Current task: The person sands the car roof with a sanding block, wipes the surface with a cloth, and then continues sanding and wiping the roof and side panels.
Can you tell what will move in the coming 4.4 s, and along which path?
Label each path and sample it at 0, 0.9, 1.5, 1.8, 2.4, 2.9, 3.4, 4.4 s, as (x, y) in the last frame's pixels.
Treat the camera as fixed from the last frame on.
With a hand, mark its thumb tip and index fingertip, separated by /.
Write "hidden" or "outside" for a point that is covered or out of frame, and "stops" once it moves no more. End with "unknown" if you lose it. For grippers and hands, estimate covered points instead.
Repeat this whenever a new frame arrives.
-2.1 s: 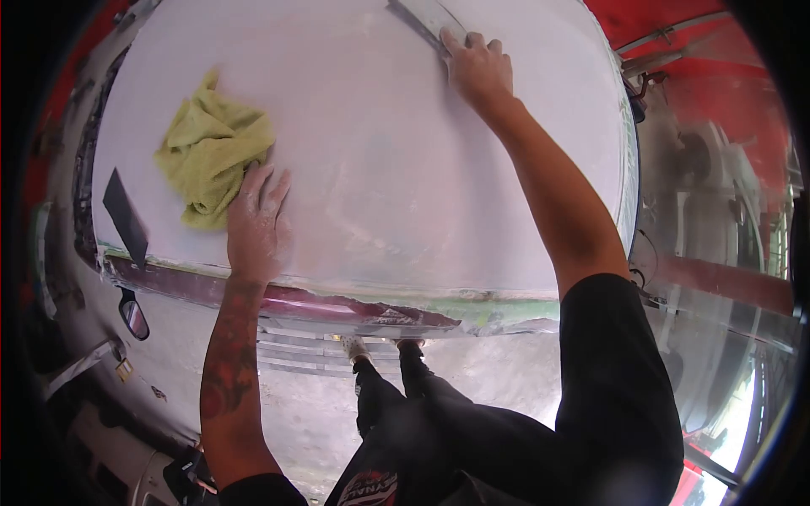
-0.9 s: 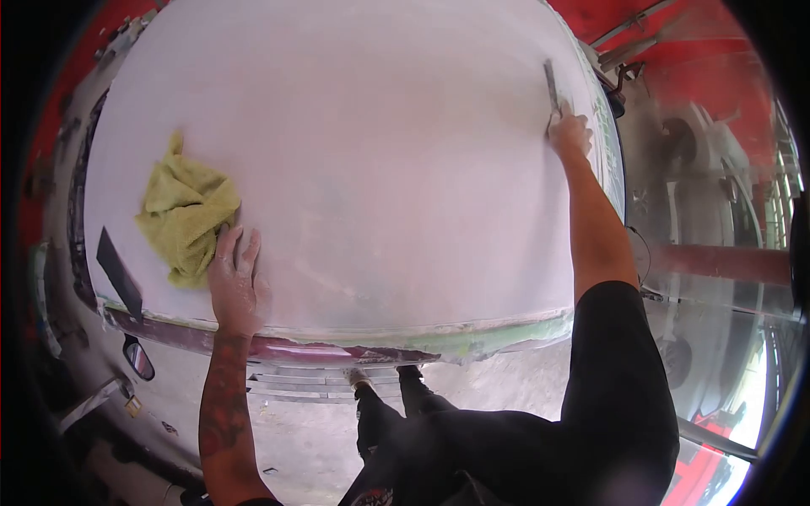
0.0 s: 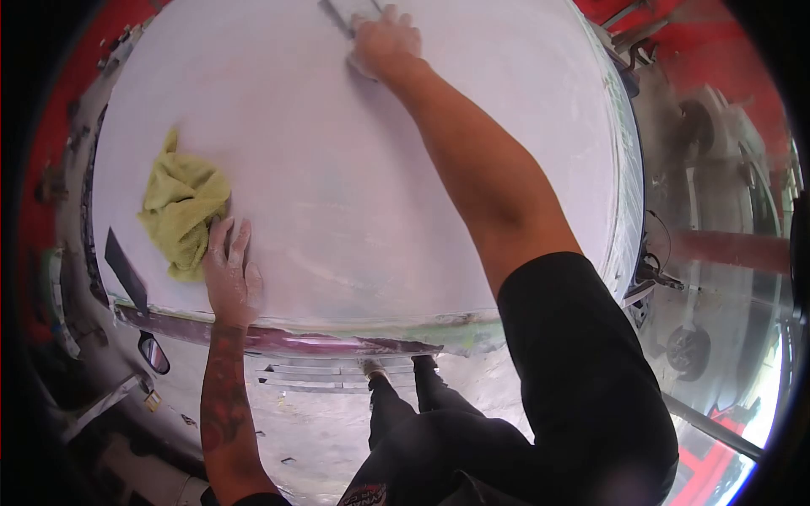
gray rectangular sanding block: (354, 15) (486, 26) (461, 16) (490, 15) (513, 17) (544, 32) (496, 23) outside
right hand: (360, 31)/(363, 24) (484, 44)/(488, 25) (455, 37)/(458, 19) (473, 33)/(484, 24) (497, 33)/(505, 18) (534, 37)/(542, 23) (488, 38)/(492, 22) (466, 4)/outside

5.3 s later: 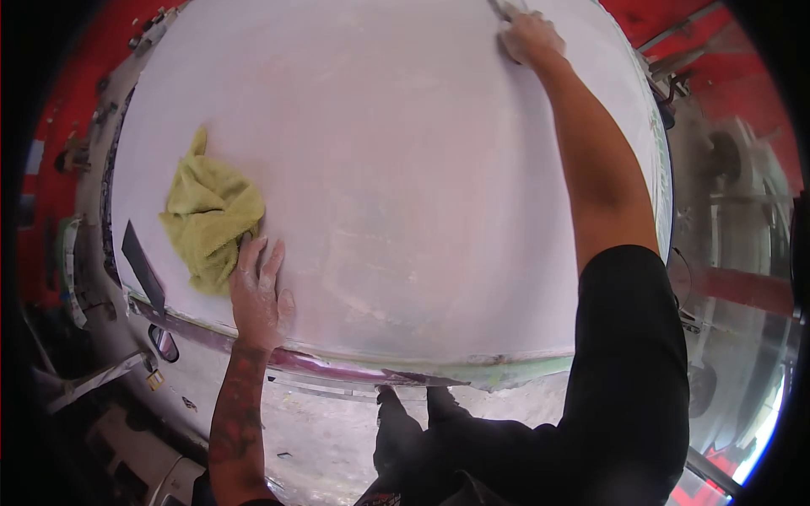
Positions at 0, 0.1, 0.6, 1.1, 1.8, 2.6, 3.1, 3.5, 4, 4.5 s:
gray rectangular sanding block: (511, 11) (566, 35) (552, 24) (474, 18) (587, 108) (584, 222) (622, 251) (637, 248) (643, 199) (631, 198)
right hand: (509, 28)/(507, 7) (553, 44)/(557, 36) (534, 33)/(539, 23) (477, 39)/(476, 14) (572, 139)/(584, 111) (555, 264)/(578, 237) (596, 285)/(618, 269) (618, 280)/(636, 263) (632, 231)/(648, 214) (614, 233)/(632, 212)

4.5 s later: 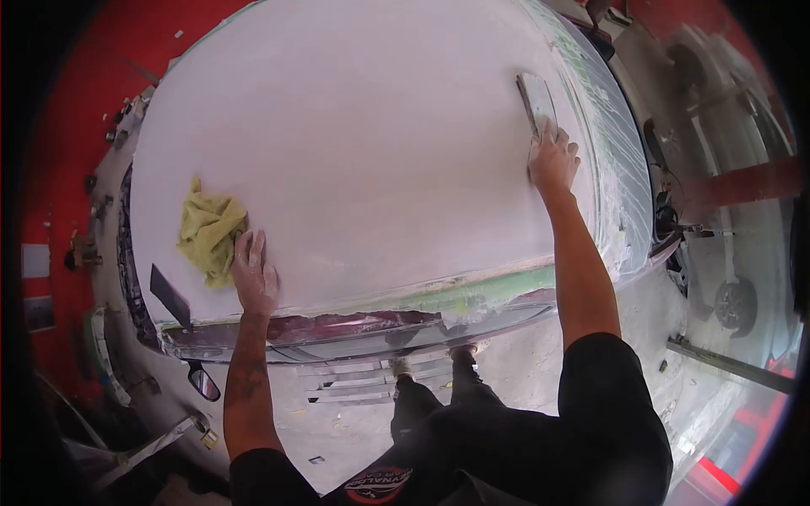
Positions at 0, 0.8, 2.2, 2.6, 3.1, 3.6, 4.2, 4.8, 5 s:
gray rectangular sanding block: (538, 109) (593, 461) (582, 443) (604, 324) (241, 296) (224, 293) stops
yellow-green cloth: (210, 233) (227, 233) (658, 305) (514, 392) (334, 461) (308, 465) (494, 452) hidden hidden
left hand: (267, 266)/(260, 232) (247, 227)/(217, 215) (645, 296)/(644, 284) (502, 384)/(505, 367) (329, 467)/(330, 460) (300, 470)/(303, 461) (485, 444)/(499, 426) (459, 386)/(463, 366) (281, 395)/(278, 389)
right hand: (537, 145)/(546, 121) (590, 462)/(594, 459) (580, 443)/(579, 440) (607, 340)/(608, 322) (267, 329)/(247, 309) (256, 343)/(238, 323) (504, 440)/(510, 429) outside outside

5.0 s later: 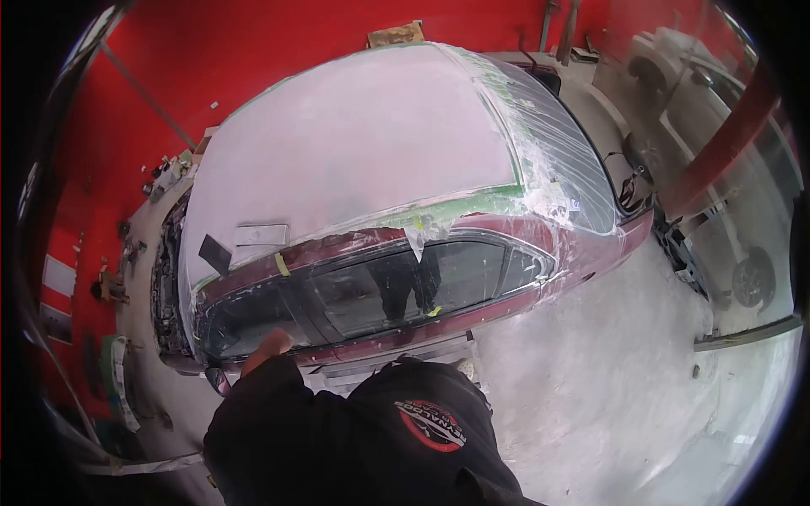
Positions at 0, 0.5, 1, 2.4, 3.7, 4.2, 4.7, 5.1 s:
yellow-green cloth: hidden hidden (376, 207) (437, 112) (579, 361) (558, 401) (555, 377) (549, 368)
left hand: (287, 341)/(286, 341) (267, 244)/(251, 236) (269, 233)/(251, 230) (262, 235)/(251, 231) (268, 235)/(254, 232) (479, 355)/(487, 332) (552, 360)/(552, 353) (565, 369)/(568, 365)
right hand: (642, 481)/(647, 475) (550, 470)/(552, 468) (403, 191)/(402, 189) (422, 104)/(429, 92) (601, 370)/(603, 368) (575, 427)/(574, 413) (572, 401)/(570, 382) (570, 380)/(593, 362)

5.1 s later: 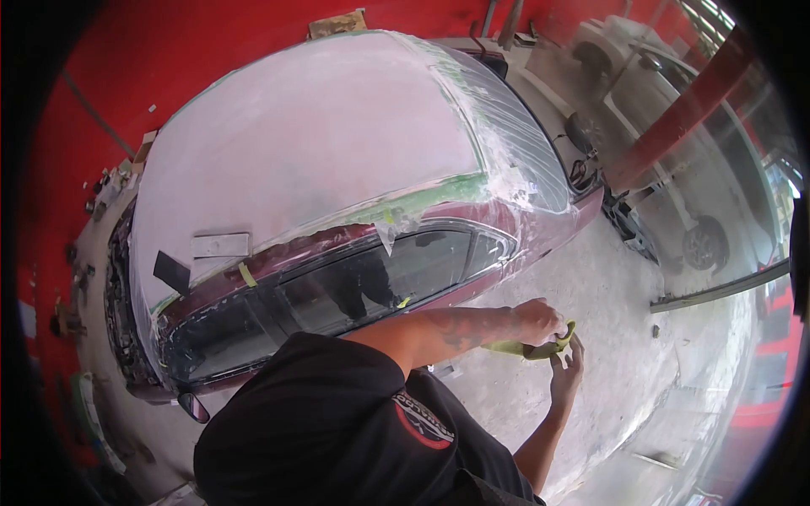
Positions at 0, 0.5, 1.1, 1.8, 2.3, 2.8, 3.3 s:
yellow-green cloth: (538, 344) (544, 349) (547, 370) (556, 379) outside (567, 446) (516, 366)
left hand: (554, 343)/(555, 339) (555, 344)/(557, 341) (572, 361)/(575, 361) (545, 365)/(566, 344) (423, 311)/(425, 295) (310, 350)/(303, 342) (220, 266)/(205, 260)
right hand: (559, 352)/(577, 334) (557, 354)/(563, 341) (581, 375)/(583, 375) (576, 407)/(581, 402) outside (535, 480)/(535, 478) (538, 390)/(538, 390)

